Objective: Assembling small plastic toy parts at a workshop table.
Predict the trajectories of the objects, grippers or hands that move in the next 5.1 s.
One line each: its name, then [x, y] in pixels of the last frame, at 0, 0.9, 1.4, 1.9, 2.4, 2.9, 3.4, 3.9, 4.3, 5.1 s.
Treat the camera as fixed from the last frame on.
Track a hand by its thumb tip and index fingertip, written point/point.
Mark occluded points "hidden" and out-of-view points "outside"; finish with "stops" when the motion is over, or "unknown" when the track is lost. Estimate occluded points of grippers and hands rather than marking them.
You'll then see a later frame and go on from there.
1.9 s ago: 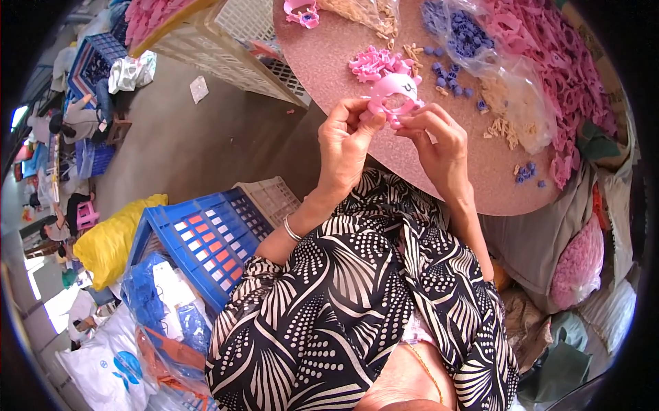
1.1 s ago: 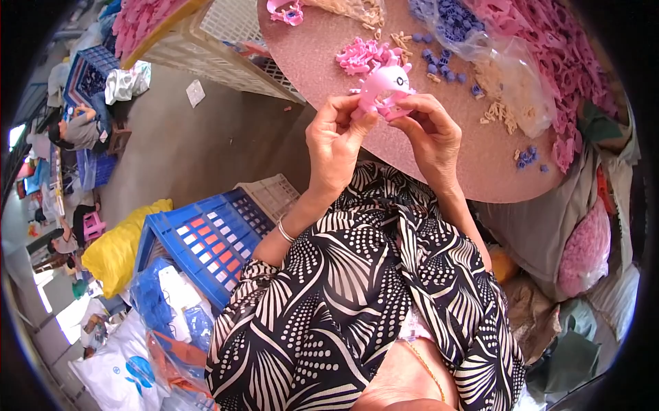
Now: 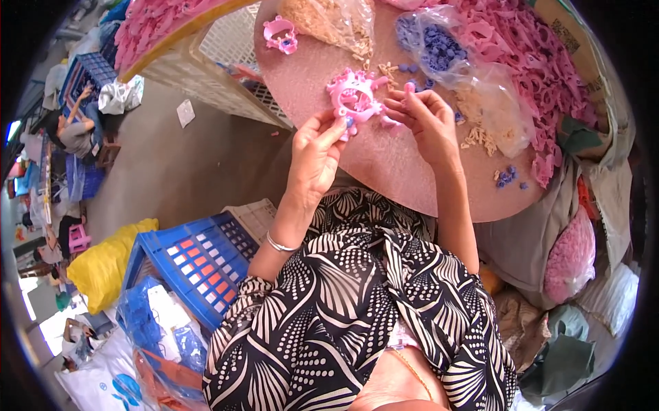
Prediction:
pink animal-shaped toy shell: [353, 104] [381, 108] [386, 119] [394, 115] [387, 145] [397, 140] [369, 140] [338, 38] outside outside
small pink toy limb: [409, 89] [422, 121] [390, 139] hidden hidden hidden hidden hidden hidden hidden
left hand: [344, 118]/[344, 109] [367, 122]/[363, 108] [369, 137]/[369, 120] [376, 139]/[374, 120] [383, 146]/[387, 134] [387, 143]/[390, 136] [369, 133]/[373, 124] [308, 44]/[317, 37] outside outside
right hand: [408, 92]/[405, 97] [423, 122]/[425, 109] [388, 148]/[394, 136] [390, 133]/[413, 117] [383, 91]/[378, 57] [370, 78]/[357, 59] [363, 81]/[354, 45] [476, 141]/[472, 129] [456, 181]/[456, 168] [457, 186]/[457, 174]

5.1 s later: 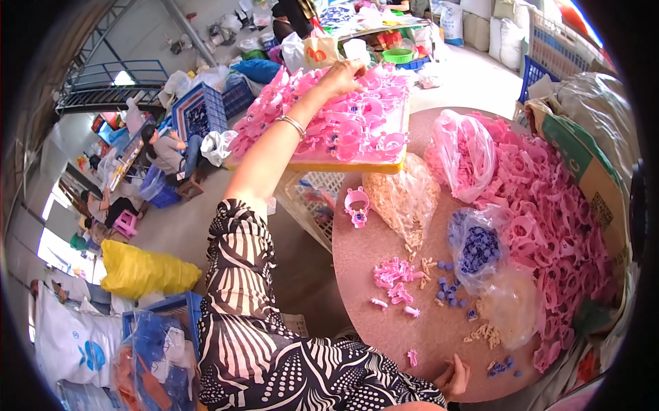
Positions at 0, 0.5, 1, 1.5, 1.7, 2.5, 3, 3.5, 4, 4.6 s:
small pink toy limb: [412, 358] [412, 358] [412, 358] [412, 358] [412, 358] [422, 347] [428, 340] stops
small pink toy limb: [379, 303] [379, 303] [379, 303] [379, 303] [379, 303] [395, 307] [405, 306] stops
left hand: [363, 89]/[360, 74] [353, 94]/[364, 81] [355, 95]/[368, 75] [408, 217]/[424, 203] [383, 275]/[395, 263] [387, 302]/[390, 295] [396, 290]/[391, 262] [319, 364]/[352, 287] [299, 394]/[313, 350] outside
right hand: [453, 365]/[456, 355] [454, 362]/[457, 354] [453, 364]/[457, 355] [465, 365]/[476, 356] [465, 368]/[476, 359] [427, 339]/[429, 330] [440, 341]/[442, 334] [460, 326]/[458, 317] [476, 270]/[475, 258] [477, 267]/[481, 258]

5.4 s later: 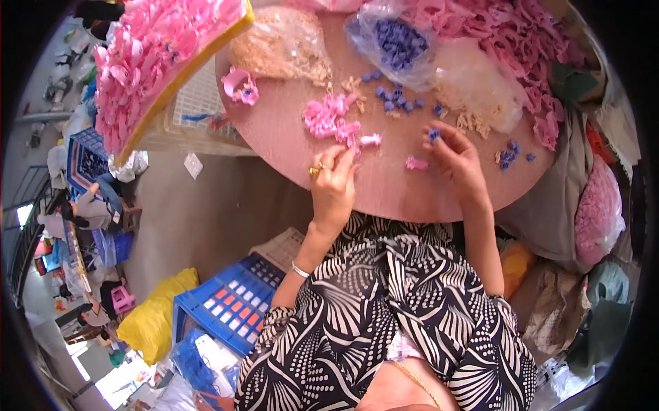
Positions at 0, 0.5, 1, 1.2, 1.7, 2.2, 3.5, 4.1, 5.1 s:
pink animal-shaped toy shell: hidden hidden hidden hidden hidden hidden [346, 146] [380, 142] [383, 141]
bunch of pink toy shells: hidden hidden hidden hidden [265, 83] [308, 102] [283, 103] stops
small blue plastic gear: [433, 135] hidden hidden hidden hidden hidden [406, 160] [393, 163] [391, 163]
left hand: [348, 167]/[349, 151] [402, 90]/[403, 75] [448, 15]/[452, 11] outside [263, 75]/[252, 44] [314, 109]/[295, 77] [363, 174]/[350, 145] [364, 158]/[370, 139] [373, 167]/[376, 145]
right hand: [433, 141]/[428, 123] [436, 150]/[439, 140] [439, 153]/[441, 142] [435, 148]/[435, 138] [300, 162]/[293, 152] [342, 77]/[333, 67] [415, 161]/[409, 151] [401, 163]/[400, 157] [396, 174]/[399, 169]

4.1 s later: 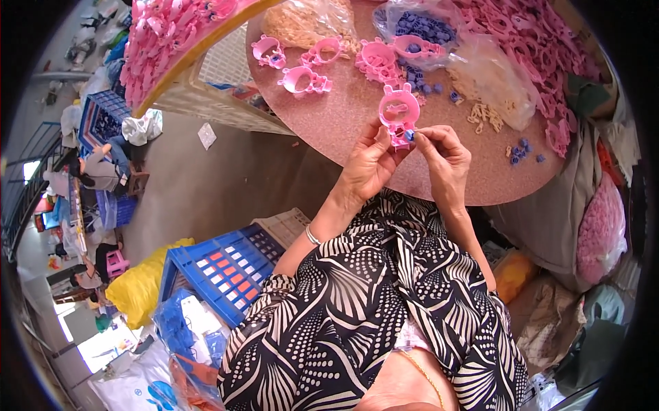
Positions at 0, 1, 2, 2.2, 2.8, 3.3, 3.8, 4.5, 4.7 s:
pink animal-shaped toy shell: [398, 115] [401, 114] [398, 124] [373, 124] [370, 114] [371, 109] [371, 108] [381, 110] [378, 110]
small blue plastic gear: [409, 136] [407, 136] [396, 144] [375, 144] [372, 134] [372, 127] [374, 126] [385, 127] [382, 128]
left hand: [381, 128]/[389, 112] [389, 138]/[394, 118] [392, 143]/[395, 126] [374, 143]/[376, 130] [367, 135]/[367, 121] [369, 131]/[365, 116] [369, 130]/[363, 114] [384, 140]/[372, 117] [382, 139]/[371, 118]
right hand: [417, 136]/[417, 132] [410, 147]/[414, 141] [405, 132]/[411, 118] [431, 126]/[432, 113] [428, 101]/[423, 94] [422, 95]/[418, 90] [415, 88]/[412, 87] [398, 129]/[399, 126] [395, 129]/[394, 124]

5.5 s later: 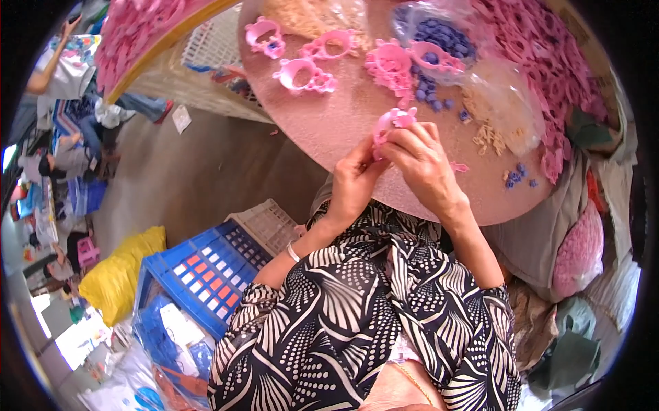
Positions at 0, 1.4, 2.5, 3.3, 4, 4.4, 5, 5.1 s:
pink animal-shaped toy shell: [391, 129] [397, 128] [394, 130] [414, 128] [369, 112] [366, 105] [385, 111] [386, 113]
small blue plastic gear: hidden [399, 148] hidden [408, 147] [360, 131] [356, 123] stops
left hand: [386, 159]/[381, 133] [396, 155]/[392, 127] [390, 159]/[381, 125] [397, 155]/[382, 129] [346, 121]/[357, 126] [344, 117]/[355, 113] [370, 129]/[367, 107] [374, 134]/[369, 111]
right hand: [392, 160]/[386, 147] [421, 147]/[422, 140] [405, 148]/[410, 145] [429, 111]/[417, 117] [408, 122]/[405, 103] [405, 123]/[405, 117] [394, 134]/[395, 125] [392, 135]/[393, 126]

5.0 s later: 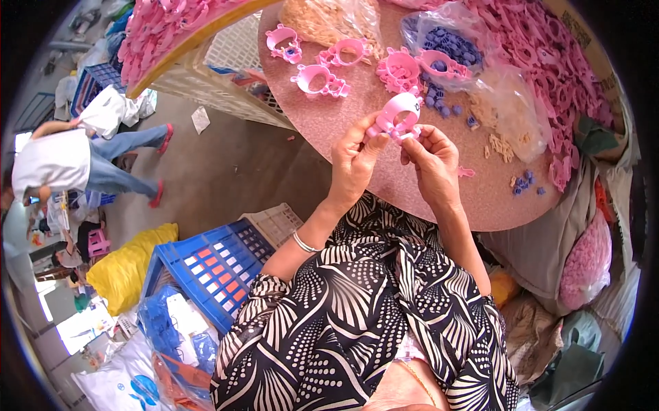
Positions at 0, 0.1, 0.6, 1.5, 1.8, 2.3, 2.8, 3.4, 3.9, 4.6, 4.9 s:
pink animal-shaped toy shell: [398, 116] [399, 118] [374, 111] [415, 129] [420, 139] [416, 156] [413, 145] [409, 153] [399, 139] [308, 24] hidden
small blue plastic gear: [367, 128] [366, 128] [363, 129] [401, 144] [401, 148] [400, 154] [399, 160] [393, 157] [387, 154] hidden hidden
small pink toy limb: [465, 172] [465, 172] [439, 164] [415, 147] hidden hidden hidden hidden hidden hidden hidden
small pink toy limb: [411, 135] [411, 135] [385, 125] hidden hidden hidden hidden hidden hidden hidden hidden
left hand: [384, 132]/[382, 112] [387, 137]/[384, 116] [356, 123]/[363, 118] [392, 136]/[403, 130] [400, 144]/[407, 134] [403, 148]/[411, 145] [394, 142]/[406, 144] [401, 161]/[401, 149] [383, 139]/[398, 141] [279, 34]/[293, 23] outside
right hand: [407, 138]/[408, 130] [405, 139]/[406, 131] [444, 166]/[446, 147] [415, 149]/[419, 138] [421, 145]/[425, 132] [418, 149]/[413, 135] [413, 143]/[412, 112] [415, 165]/[410, 159] [403, 127]/[411, 90] [475, 101]/[484, 71] [457, 132]/[459, 115]

